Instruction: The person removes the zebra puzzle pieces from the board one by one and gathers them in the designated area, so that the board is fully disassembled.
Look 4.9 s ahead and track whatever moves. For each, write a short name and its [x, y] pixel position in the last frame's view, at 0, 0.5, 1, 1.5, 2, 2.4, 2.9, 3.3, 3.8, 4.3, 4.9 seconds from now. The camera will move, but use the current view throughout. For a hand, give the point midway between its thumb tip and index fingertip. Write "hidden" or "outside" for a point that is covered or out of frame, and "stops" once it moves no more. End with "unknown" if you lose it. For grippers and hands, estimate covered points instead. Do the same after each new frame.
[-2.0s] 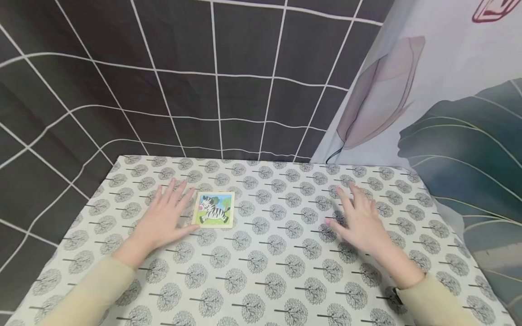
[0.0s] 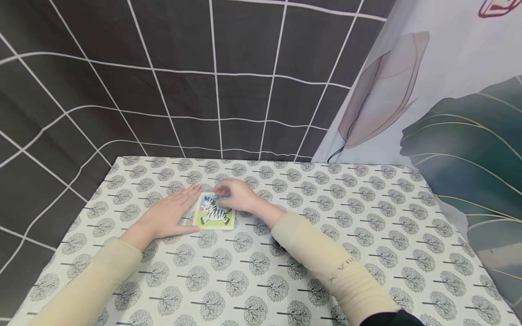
blue puzzle piece with zebra head: [206, 201] [206, 201] [206, 200] [207, 200] [206, 199] [206, 192] [239, 191] [258, 195] [261, 198] [261, 199] hidden
right hand: [216, 197] [209, 199] [208, 200] [209, 200] [206, 197] [208, 189] [243, 188] [260, 192] [264, 196] [256, 190] [225, 195]

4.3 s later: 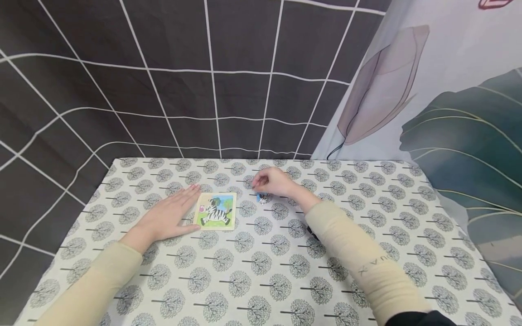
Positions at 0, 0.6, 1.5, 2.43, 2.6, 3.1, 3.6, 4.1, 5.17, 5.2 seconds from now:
right hand: [256, 189] [224, 195] [214, 202] [216, 202] [216, 202] [215, 201] [215, 200] [216, 199] [217, 195] [217, 194]

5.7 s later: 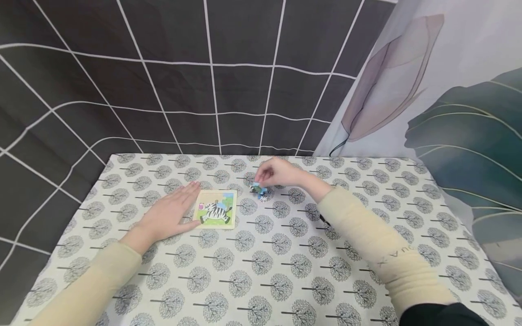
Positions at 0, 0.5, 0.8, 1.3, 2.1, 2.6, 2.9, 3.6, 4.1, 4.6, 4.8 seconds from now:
puzzle piece with dark zebra mane: [257, 188] [285, 193] stops
right hand: [261, 185] [289, 190] [291, 193] [274, 184] [230, 196] [224, 202] [225, 202] [225, 202] [227, 201] stops

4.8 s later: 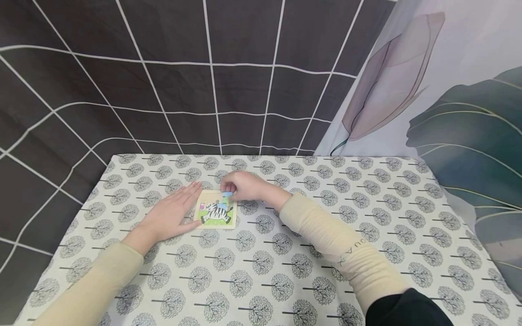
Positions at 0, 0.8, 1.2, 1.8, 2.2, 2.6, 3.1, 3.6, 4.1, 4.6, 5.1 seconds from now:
puzzle piece with sky and green bush: [227, 197] [253, 187] [294, 189] [315, 196] stops
right hand: [228, 198] [257, 183] [298, 184] [318, 192] [317, 192] [296, 186] [243, 195] [214, 204] [209, 205] stops

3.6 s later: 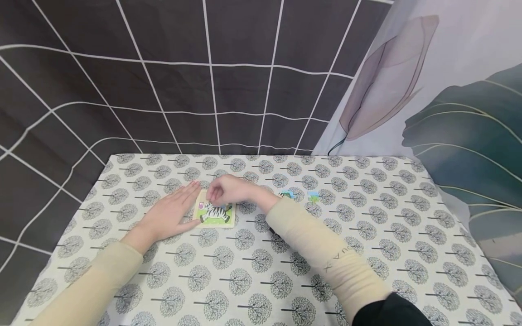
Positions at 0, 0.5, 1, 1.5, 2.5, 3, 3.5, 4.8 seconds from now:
right hand: [213, 203] [207, 205] [205, 208] stops

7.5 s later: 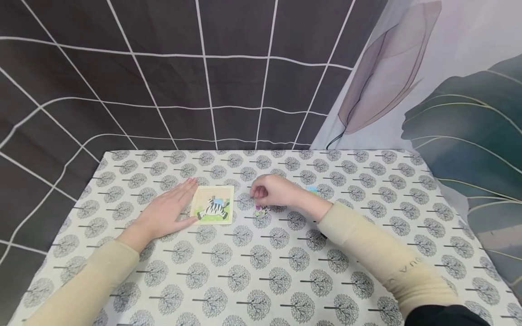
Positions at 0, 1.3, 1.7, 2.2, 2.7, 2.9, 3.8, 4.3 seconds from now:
right hand: [256, 201] [216, 202] [216, 203] [218, 203] [217, 203] [217, 203] [216, 200] [214, 195]

